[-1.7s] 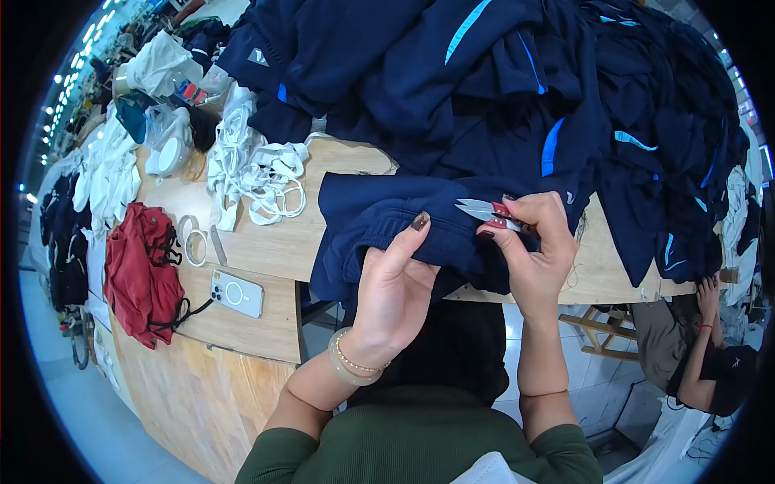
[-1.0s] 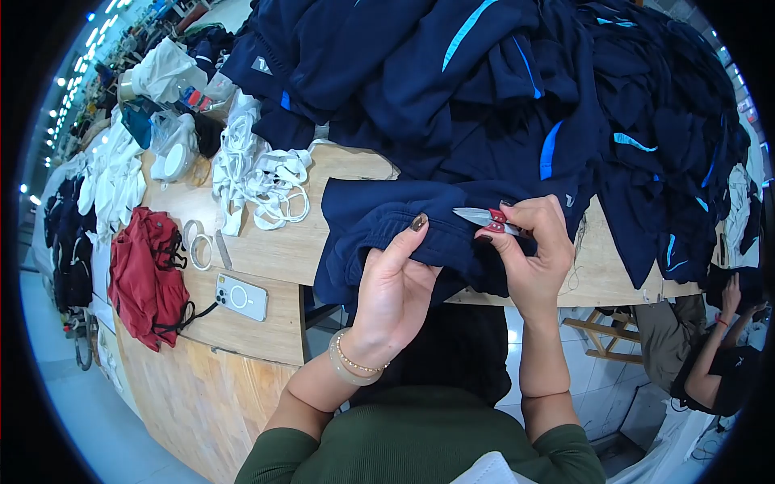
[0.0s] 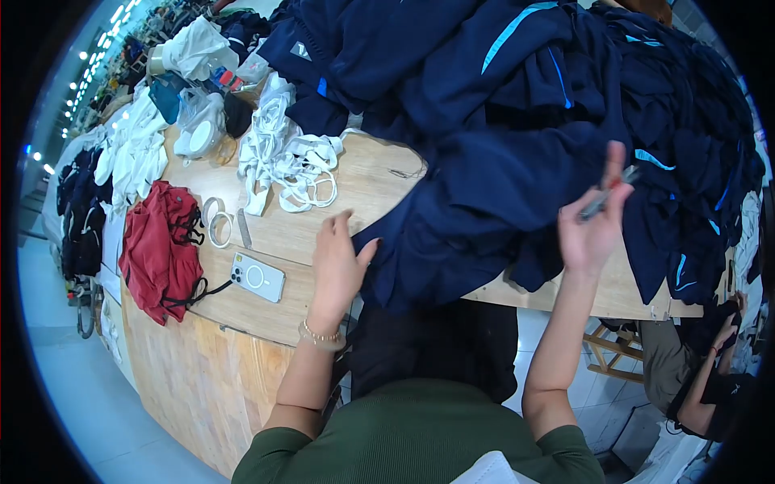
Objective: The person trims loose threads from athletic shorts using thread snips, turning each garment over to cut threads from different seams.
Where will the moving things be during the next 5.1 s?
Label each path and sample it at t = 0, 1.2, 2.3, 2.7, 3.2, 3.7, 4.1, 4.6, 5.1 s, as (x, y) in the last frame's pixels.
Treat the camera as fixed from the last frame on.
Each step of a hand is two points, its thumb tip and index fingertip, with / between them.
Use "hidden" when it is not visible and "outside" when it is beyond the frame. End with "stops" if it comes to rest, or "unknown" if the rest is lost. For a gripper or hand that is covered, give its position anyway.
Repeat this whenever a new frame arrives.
navy athletic shorts with light blue stripes: (484, 212) (492, 229) (476, 225) (473, 224) (491, 227) (486, 227) (488, 228) stops
red-handled thread snips: (608, 194) (644, 220) (585, 217) (583, 222) (567, 213) (563, 210) (574, 219) (538, 271) (531, 262)
left hand: (368, 237)/(351, 216) (334, 213)/(335, 216) (484, 240)/(486, 231) (528, 244)/(517, 244) (478, 225)/(474, 233) (503, 235)/(500, 231) (508, 222)/(510, 230) (507, 225)/(511, 230) (512, 228)/(513, 232)
right hand: (623, 188)/(607, 145) (622, 218)/(633, 188) (562, 215)/(571, 195) (563, 217)/(572, 198) (549, 207)/(558, 188) (547, 207)/(557, 186) (568, 214)/(578, 196) (552, 262)/(527, 280) (542, 254)/(523, 270)

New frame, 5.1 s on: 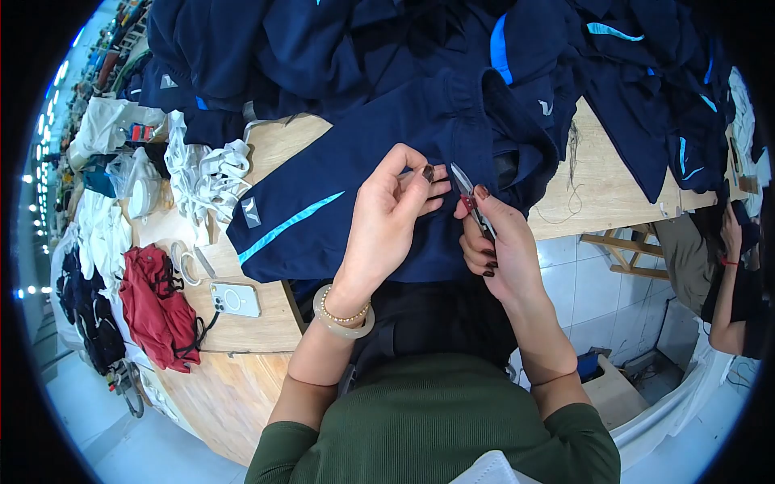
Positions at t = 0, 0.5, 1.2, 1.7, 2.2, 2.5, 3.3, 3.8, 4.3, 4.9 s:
red-handled thread snips: (472, 203) (494, 194) (519, 152) (486, 154) (503, 176) (457, 225) (469, 204) (477, 190) (484, 161) (485, 155)
left hand: (426, 170)/(432, 175) (418, 164)/(427, 172) (431, 189)/(436, 190) (427, 195)/(427, 195) (404, 197)/(413, 201) (407, 200)/(414, 203) (406, 202)/(412, 203) (391, 194)/(401, 200) (438, 228)/(407, 188) (406, 164)/(411, 166)
right hand: (484, 189)/(464, 217) (508, 183)/(483, 206) (488, 153)/(493, 159) (461, 157)/(470, 164) (511, 172)/(499, 179) (469, 215)/(458, 234) unknown

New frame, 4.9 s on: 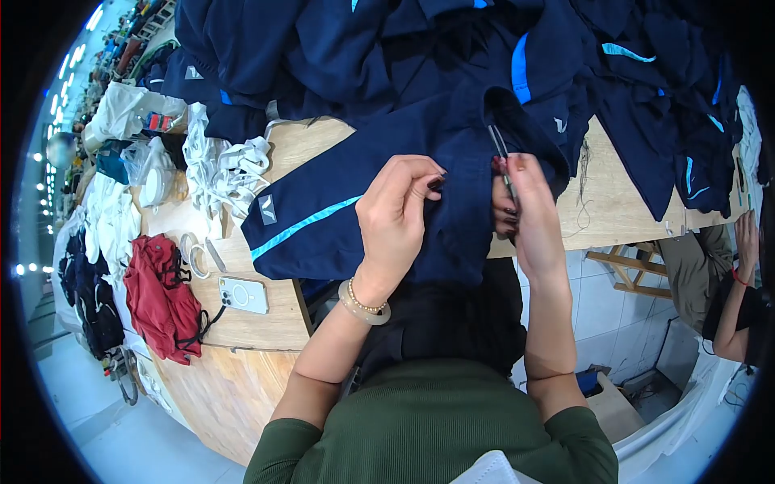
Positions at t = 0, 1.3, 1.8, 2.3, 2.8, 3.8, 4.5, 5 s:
navy athletic shorts with light blue stripes: (412, 188) (411, 187) (414, 201) (404, 205) (399, 202) (393, 201) (394, 207) (400, 205)
red-handled thread snips: (504, 167) (485, 180) (542, 156) (533, 153) (534, 153) (426, 208) (460, 166) (566, 167)
left hand: (430, 171)/(435, 173) (431, 164)/(435, 167) (402, 180)/(406, 156) (386, 205)/(381, 188) (424, 236)/(418, 223) (388, 209)/(390, 211) (327, 198)/(340, 195) (380, 249)/(384, 239)
right hand: (509, 164)/(499, 171) (491, 197)/(503, 181) (520, 158)/(521, 169) (514, 157)/(510, 161) (515, 157)/(511, 158) (436, 209)/(438, 198) (483, 171)/(479, 160) (546, 154)/(533, 172)

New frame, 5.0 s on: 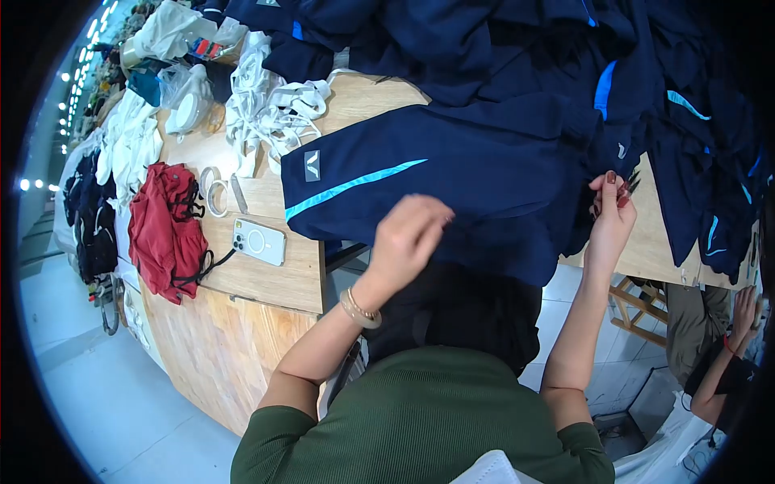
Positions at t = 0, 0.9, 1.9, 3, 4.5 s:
navy athletic shorts with light blue stripes: (460, 184) (455, 186) (445, 193) (455, 192) (476, 195)
red-handled thread snips: (625, 191) (541, 147) (450, 160) (612, 157) (611, 152)
left hand: (438, 222)/(446, 213) (429, 156)/(424, 148) (415, 140)/(400, 122) (281, 170)/(277, 158) (350, 116)/(363, 108)
right hand: (611, 174)/(594, 187) (521, 147)/(536, 153) (447, 165)/(461, 156) (608, 157)/(610, 140) (599, 135)/(595, 125)

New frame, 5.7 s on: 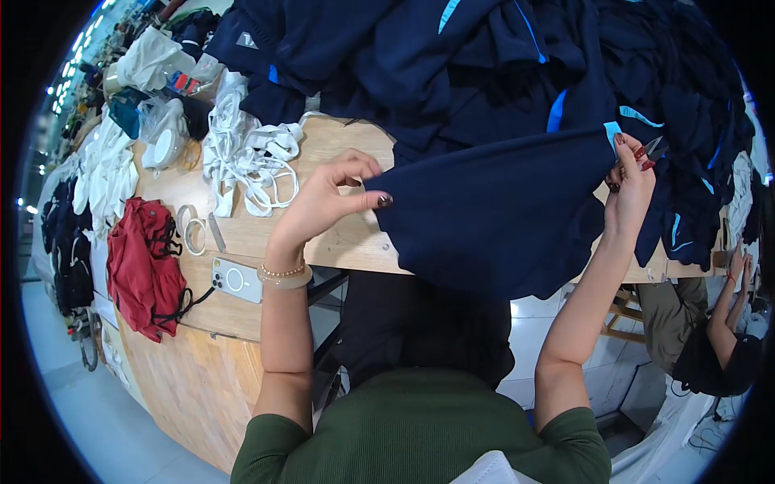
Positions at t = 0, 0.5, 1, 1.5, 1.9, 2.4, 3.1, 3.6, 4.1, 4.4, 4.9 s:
navy athletic shorts with light blue stripes: (490, 218) (497, 213) (503, 223) stops
red-handled thread snips: (645, 156) (639, 174) (623, 198) (626, 205) (623, 212) (565, 192) (543, 186) (526, 178) (523, 185) (535, 193) (508, 197)
left hand: (389, 199)/(376, 200) (393, 161)/(394, 145) (389, 181)/(400, 182) (429, 181)/(439, 177) (420, 177)/(428, 177) (422, 179)/(436, 176) (419, 182)/(437, 165) (425, 174)/(447, 171) (432, 178)/(452, 180) (421, 173)/(443, 170) (426, 177)/(450, 173)
right hand: (621, 138)/(619, 136) (617, 162)/(613, 158) (605, 195)/(602, 196) (605, 201)/(604, 204) (613, 216)/(613, 196) (559, 201)/(563, 180) (537, 197)/(547, 172) (532, 188)/(529, 164) (530, 195)/(525, 173) (525, 202)/(543, 178) (500, 205)/(518, 184)

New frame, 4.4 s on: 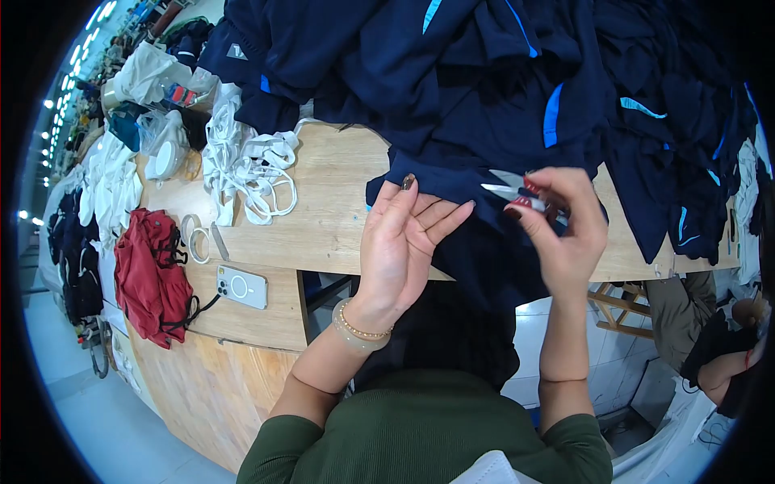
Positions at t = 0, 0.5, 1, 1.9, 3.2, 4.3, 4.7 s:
navy athletic shorts with light blue stripes: (484, 230) (488, 233) (488, 223) (499, 228) (488, 227) (497, 227) (490, 210)
red-handled thread snips: (527, 196) (499, 201) (521, 207) (581, 143) (542, 173) (609, 248) (629, 191)
left hand: (408, 181)/(430, 176) (412, 185)/(437, 179) (405, 185)/(422, 184) (465, 177)/(493, 195) (440, 166)/(470, 166) (394, 145)/(408, 137) (326, 147)/(330, 134)
right hand: (516, 206)/(535, 181) (490, 210)/(508, 187) (477, 215)/(512, 176) (554, 142)/(543, 138) (538, 185)/(546, 162) (587, 225)/(586, 228) (602, 165)/(601, 187)

